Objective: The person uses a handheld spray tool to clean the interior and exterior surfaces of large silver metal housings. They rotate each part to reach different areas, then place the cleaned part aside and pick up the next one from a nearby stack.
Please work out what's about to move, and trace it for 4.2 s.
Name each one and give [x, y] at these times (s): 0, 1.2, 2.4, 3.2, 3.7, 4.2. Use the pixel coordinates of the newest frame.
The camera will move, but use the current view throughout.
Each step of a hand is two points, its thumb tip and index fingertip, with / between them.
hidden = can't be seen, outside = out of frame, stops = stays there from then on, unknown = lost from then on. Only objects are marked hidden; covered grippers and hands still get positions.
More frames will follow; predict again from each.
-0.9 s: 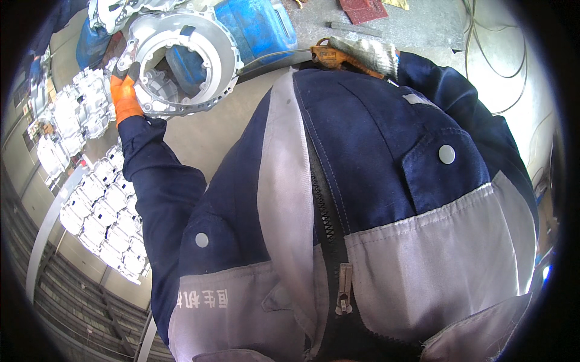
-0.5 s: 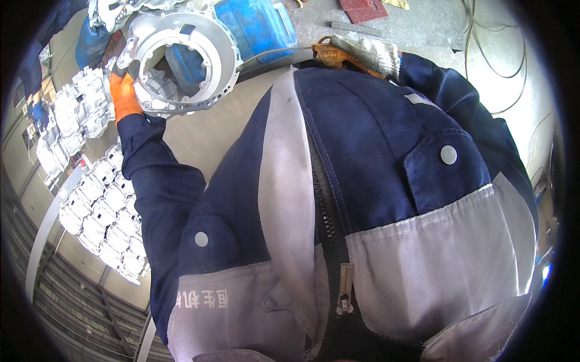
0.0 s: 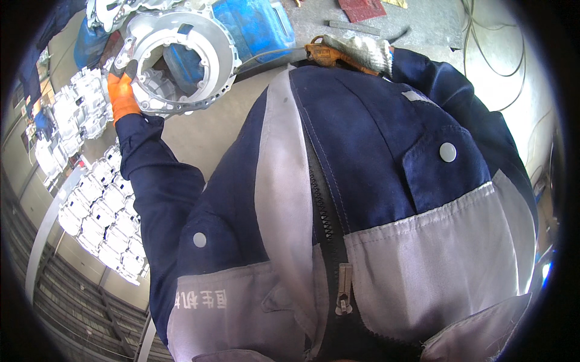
silver metal housing: [179, 61] [180, 61] [181, 61] [182, 60] [189, 56] [166, 82]
orange spray gun with long nozzle: [330, 55] [327, 43] [319, 24] [315, 3] outside outside
left hand: [134, 64]/[127, 57] [136, 62]/[125, 51] [135, 66]/[125, 55] [131, 67]/[126, 62] [154, 89]/[150, 79] [154, 91]/[143, 97]
right hand: [330, 50]/[315, 49] [323, 42]/[311, 42] [310, 11]/[300, 15] outside outside outside

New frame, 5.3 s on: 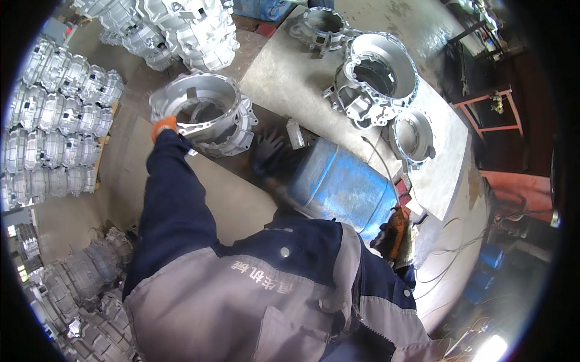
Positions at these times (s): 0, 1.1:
silver metal housing: [199, 105] [218, 116]
orange spray gun with long nozzle: [394, 229] [399, 240]
left hand: [174, 125]/[170, 122] [266, 216]/[265, 219]
right hand: [412, 219]/[393, 213] [412, 233]/[393, 231]

